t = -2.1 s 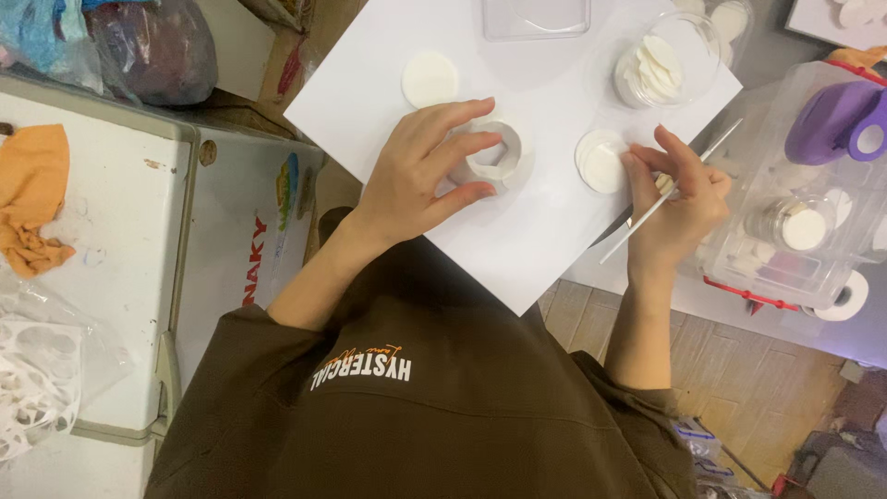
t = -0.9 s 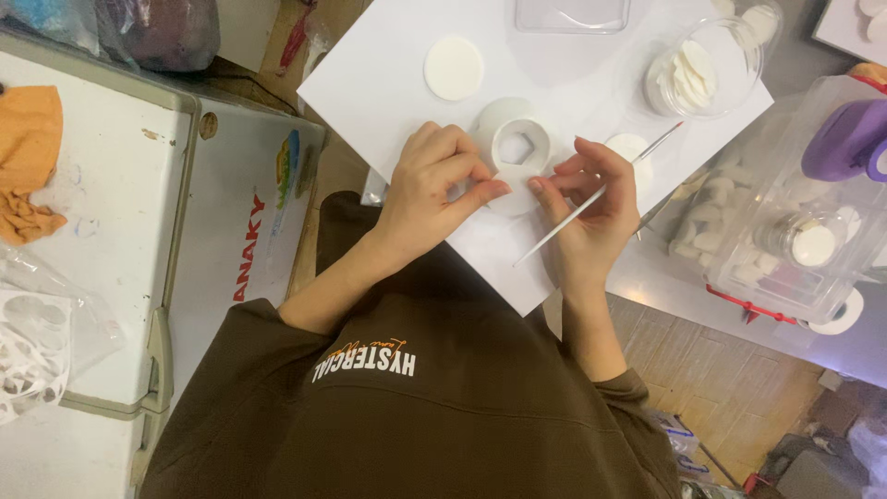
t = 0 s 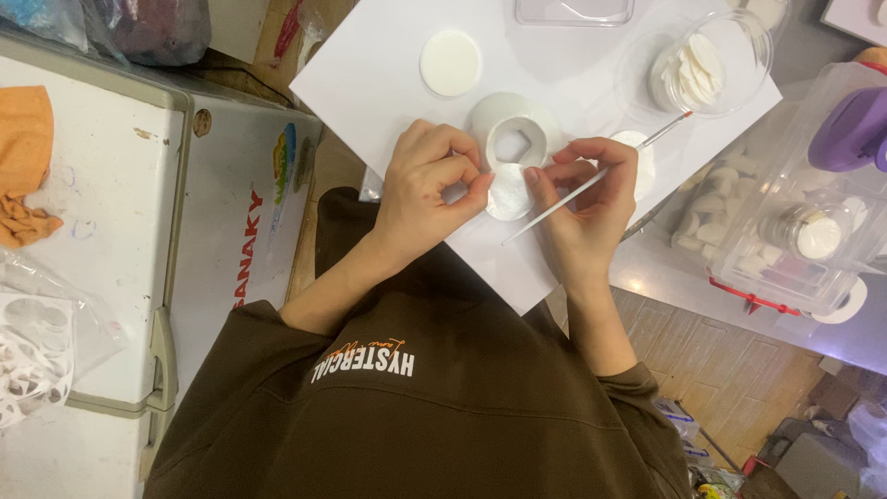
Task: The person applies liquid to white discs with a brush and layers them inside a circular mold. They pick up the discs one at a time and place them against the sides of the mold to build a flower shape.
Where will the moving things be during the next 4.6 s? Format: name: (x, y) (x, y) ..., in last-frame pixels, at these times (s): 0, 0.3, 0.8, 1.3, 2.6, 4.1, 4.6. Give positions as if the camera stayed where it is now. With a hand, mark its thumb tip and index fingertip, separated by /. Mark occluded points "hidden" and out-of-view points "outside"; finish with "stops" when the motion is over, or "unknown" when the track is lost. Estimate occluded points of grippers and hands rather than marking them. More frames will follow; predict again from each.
thin white paintbrush: (597, 177) (593, 175) (594, 177) (594, 175) (581, 171) (645, 179) (612, 201)
thin white disc: (509, 193) (507, 189) (508, 186) (508, 184) (517, 176) hidden hidden
left hand: (487, 180)/(469, 189) (486, 174)/(470, 183) (487, 168)/(469, 179) (487, 168)/(467, 178) (513, 178)/(500, 168) stops
right hand: (528, 173)/(577, 148) (528, 171)/(572, 146) (536, 163)/(570, 148) (536, 163)/(567, 151) (530, 180)/(540, 175) (604, 169)/(584, 171) (540, 187)/(545, 176)

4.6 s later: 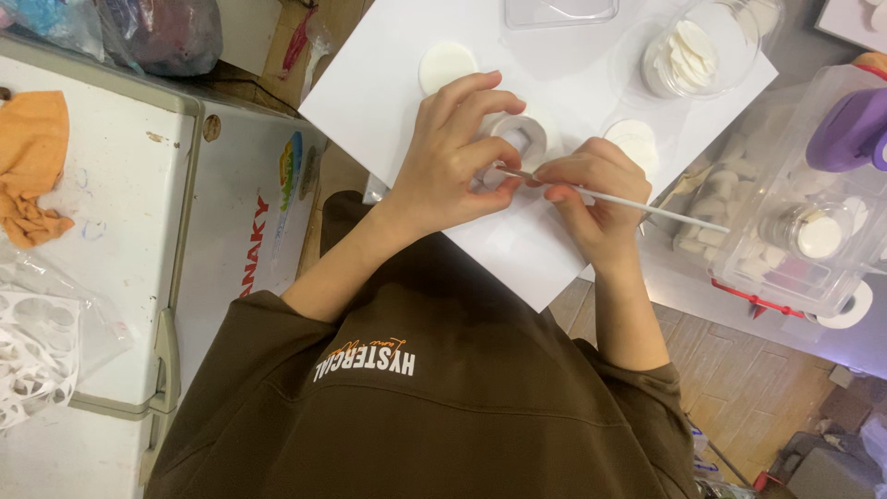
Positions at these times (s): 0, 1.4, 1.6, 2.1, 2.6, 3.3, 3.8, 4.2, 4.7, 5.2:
thin white paintbrush: (613, 198) (683, 173) (693, 176) (667, 229) (594, 197) (591, 190) (589, 189) (589, 187) (582, 173) outside
thin white disc: hidden (620, 166) (625, 168) (599, 191) (514, 191) (511, 190) (510, 188) (521, 173) (523, 174) hidden
left hand: (511, 184)/(502, 174) (519, 184)/(504, 171) (501, 178)/(499, 154) (499, 179)/(487, 172) (504, 174)/(482, 184) (501, 172)/(479, 185) (503, 167)/(476, 181) (519, 182)/(509, 171) (517, 178)/(509, 167) (507, 172)/(500, 175)
right hand: (541, 185)/(546, 176) (614, 163)/(663, 165) (632, 160)/(676, 163) (619, 180)/(662, 203) (540, 169)/(581, 192) (534, 164)/(576, 184) (533, 164)/(575, 186) (527, 178)/(566, 196) (532, 179)/(556, 183) outside

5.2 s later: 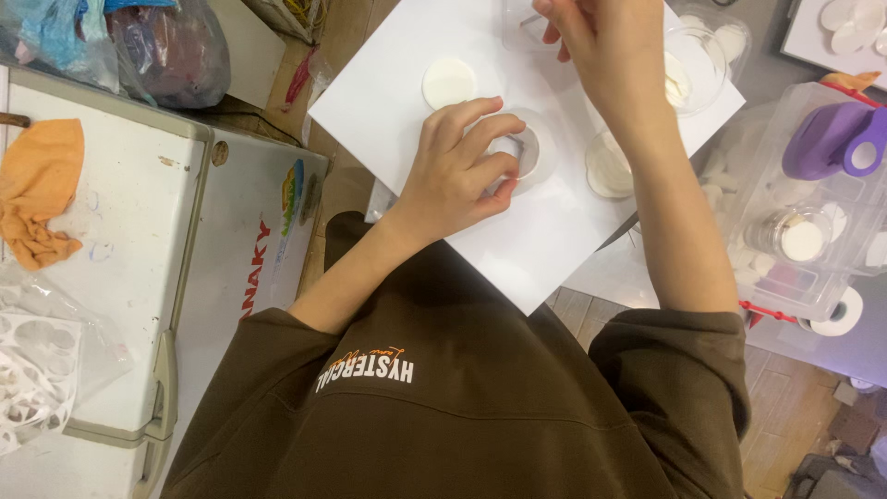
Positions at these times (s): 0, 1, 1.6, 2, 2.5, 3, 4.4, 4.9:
thin white paintbrush: (538, 17) (602, 194) (616, 190) (639, 192) (651, 184) (696, 175) (610, 163) (603, 155)
thin white disc: hidden hidden hidden hidden hidden (612, 167) (514, 188) (512, 188)
left hand: (504, 176)/(498, 178) (507, 196)/(491, 186) (508, 194)/(492, 184) (509, 197)/(492, 185) (507, 196)/(493, 183) (493, 191)/(505, 178) (500, 171)/(481, 177) (495, 176)/(477, 180)
right hand: outside/(549, 5) (547, 190)/(555, 182) (565, 181)/(568, 184) (589, 181)/(587, 182) (600, 169)/(596, 174) (621, 171)/(673, 173) (528, 186)/(589, 176) (530, 170)/(585, 164)

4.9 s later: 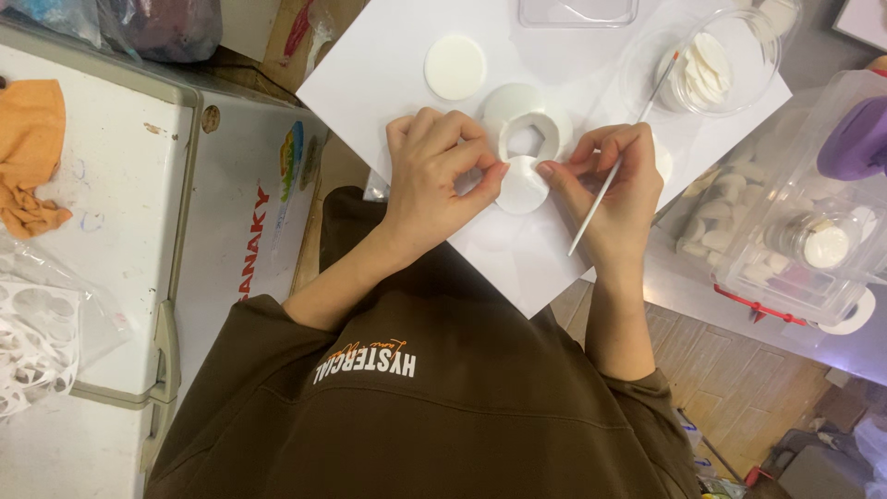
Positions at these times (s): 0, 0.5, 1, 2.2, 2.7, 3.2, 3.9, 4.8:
thin white paintbrush: (624, 152) (619, 152) (581, 168) (664, 26) (634, 199) (626, 196) (756, 231) (737, 191)
white circular mold: (528, 133) (528, 133) (528, 133) (532, 151) (532, 147) (531, 146) (527, 152) (513, 146)
left hand: (503, 170)/(484, 174) (514, 173)/(500, 164) (517, 180)/(511, 166) (523, 191)/(504, 185) (517, 189)/(498, 181) (518, 190)/(499, 182) (504, 196)/(504, 178) (500, 189)/(482, 172)
right hand: (542, 164)/(603, 161) (537, 162)/(597, 162) (538, 179)/(560, 194) (592, 31)/(596, 35) (548, 186)/(557, 177) (548, 184)/(553, 181) (752, 172)/(730, 165) (665, 169)/(716, 186)

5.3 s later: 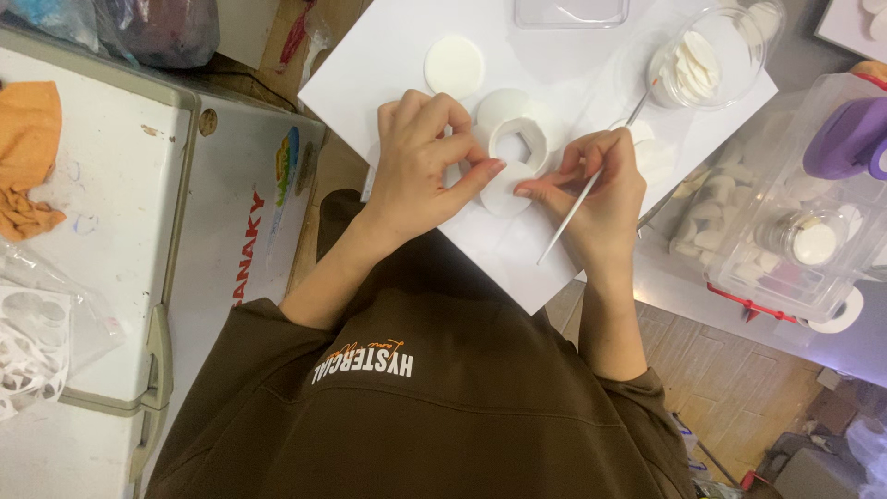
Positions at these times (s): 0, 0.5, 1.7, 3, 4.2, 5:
thin white paintbrush: (599, 171) (596, 165) (567, 179) (629, 16) (637, 179) (717, 171)
left hand: (499, 170)/(474, 170) (492, 170)/(468, 172) (501, 180)/(495, 163) (508, 188)/(489, 172) (506, 189)/(494, 162) (503, 190)/(517, 124)
right hand: (518, 177)/(588, 167) (524, 164)/(588, 159) (526, 178)/(554, 191) (576, 9)/(584, 19) (594, 173)/(594, 165) (633, 165)/(686, 174)

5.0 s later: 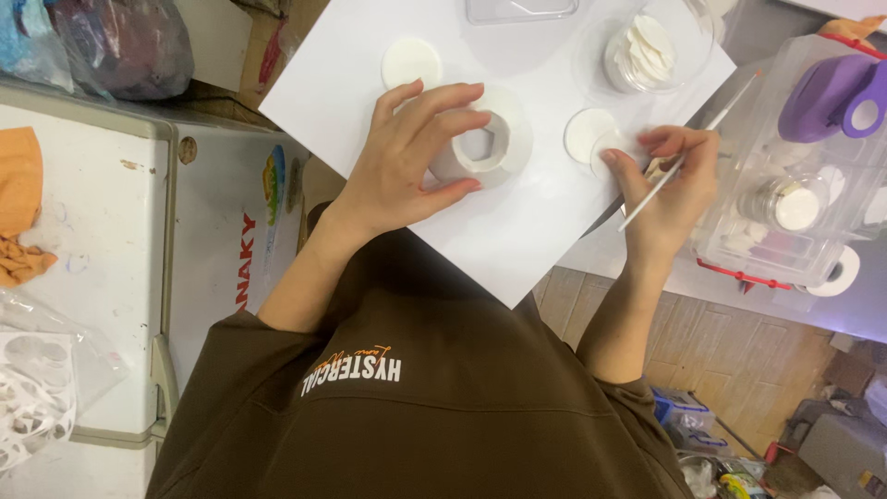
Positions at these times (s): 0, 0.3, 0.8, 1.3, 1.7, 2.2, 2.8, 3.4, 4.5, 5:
thin white paintbrush: (689, 151) (713, 170) (595, 168) (577, 159) (574, 156) (573, 158) (571, 157) (551, 166) outside (578, 189)
thin white disc: (615, 157) (635, 162) (495, 192) (481, 185) (482, 186) (479, 185) (478, 184) (486, 176) hidden hidden
left hand: (476, 188)/(480, 121) (481, 189)/(483, 133) (476, 179)/(450, 179) (465, 172)/(444, 178) (465, 175)/(444, 179) (469, 170)/(446, 176) (470, 164)/(444, 173) (488, 183)/(474, 166) (485, 184)/(467, 177) (483, 192)/(458, 183)
right hand: (607, 152)/(659, 156) (643, 154)/(684, 165) (497, 192)/(567, 179) (503, 164)/(557, 171) (500, 166)/(551, 172) (498, 165)/(548, 175) (496, 165)/(546, 173) (500, 175)/(529, 188) outside (518, 180)/(520, 182)

